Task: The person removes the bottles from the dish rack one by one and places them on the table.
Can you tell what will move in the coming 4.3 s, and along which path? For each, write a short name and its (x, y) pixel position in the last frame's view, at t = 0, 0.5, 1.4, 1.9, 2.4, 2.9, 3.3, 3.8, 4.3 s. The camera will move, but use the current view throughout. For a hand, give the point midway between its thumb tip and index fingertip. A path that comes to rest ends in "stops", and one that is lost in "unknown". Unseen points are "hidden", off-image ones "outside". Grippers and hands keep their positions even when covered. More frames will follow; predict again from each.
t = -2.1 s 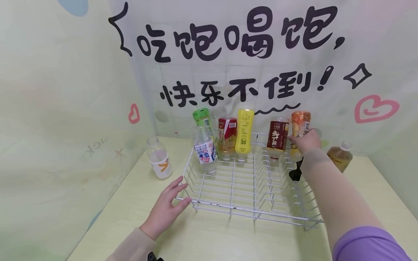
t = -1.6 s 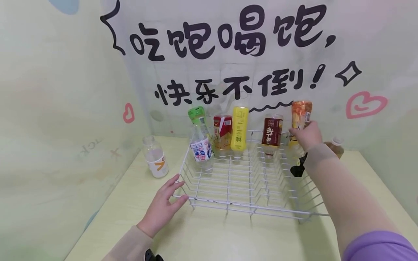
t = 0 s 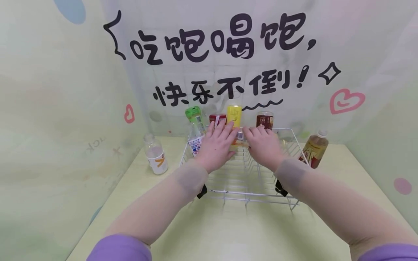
bottle with orange and yellow label: (240, 136) (235, 140) (235, 142) (235, 137) (222, 130) (192, 131) (169, 137) (146, 149) (140, 161)
left hand: (231, 141) (227, 142) (223, 143) (216, 141) (208, 138) (185, 139) (166, 148) (145, 159) (140, 169)
right hand: (241, 137) (234, 139) (233, 143) (245, 140) (268, 147) (290, 164) (296, 177) (299, 179) (300, 179)

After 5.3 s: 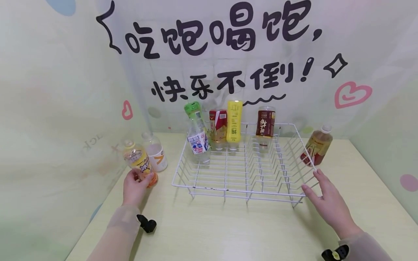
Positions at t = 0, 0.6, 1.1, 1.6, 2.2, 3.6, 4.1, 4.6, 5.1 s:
clear bottle with white and blue label: (198, 141) (198, 141) (198, 141) (198, 141) (201, 141) (197, 135) (198, 135) (198, 134) (197, 132)
left hand: (142, 171) (140, 170) (114, 170) (161, 147) (185, 135) (190, 137) stops

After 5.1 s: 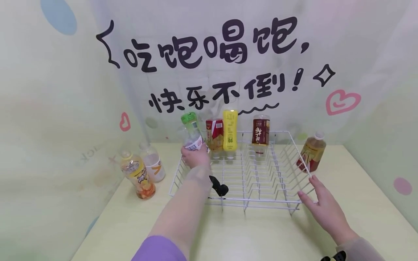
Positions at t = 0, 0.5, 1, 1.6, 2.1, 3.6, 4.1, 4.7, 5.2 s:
clear bottle with white and blue label: (193, 141) (205, 137) (214, 142) (234, 158) (241, 163) (286, 150) (332, 147) (342, 160) (338, 166)
left hand: (187, 144) (196, 134) (209, 142) (224, 154) (231, 156) (183, 174) (174, 184) (178, 184) (181, 188)
right hand: (298, 183) (299, 184) (290, 164) (240, 157) (234, 158) (283, 149) (316, 150) (329, 166) unknown

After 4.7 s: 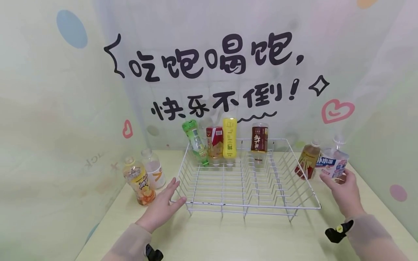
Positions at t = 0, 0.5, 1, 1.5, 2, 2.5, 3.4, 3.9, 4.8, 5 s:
clear bottle with white and blue label: (332, 162) (329, 167) (325, 172) (322, 172) (318, 167) stops

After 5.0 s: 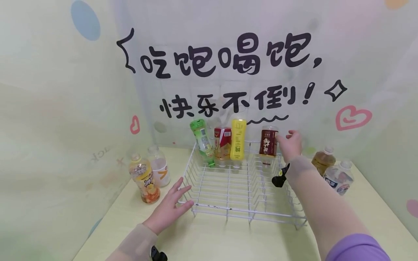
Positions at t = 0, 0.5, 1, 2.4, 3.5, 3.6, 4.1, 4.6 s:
bottle with dark maroon label: (268, 144) (268, 144) (268, 143) (272, 138) (265, 136) (263, 137) (249, 149) (240, 157)
left hand: (187, 193) (187, 193) (187, 194) (187, 193) (196, 177) (201, 172) (224, 157) (230, 157)
right hand: (278, 132) (273, 137) (268, 142) (265, 142) (260, 142) (259, 143) (249, 153) (237, 156)

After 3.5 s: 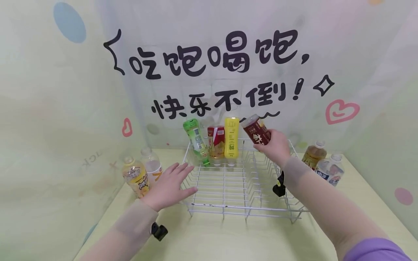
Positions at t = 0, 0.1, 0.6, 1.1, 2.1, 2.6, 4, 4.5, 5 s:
bottle with dark maroon label: (257, 133) (255, 134) (242, 146) (233, 154) (228, 157) (222, 155) (183, 175) (166, 194) (143, 197)
left hand: (190, 177) (195, 171) (217, 156) (224, 155) (220, 156) (210, 157) (177, 179) (161, 195) (140, 198)
right hand: (253, 139) (251, 141) (242, 150) (231, 154) (226, 156) (225, 155) (294, 186) (296, 194) (296, 193)

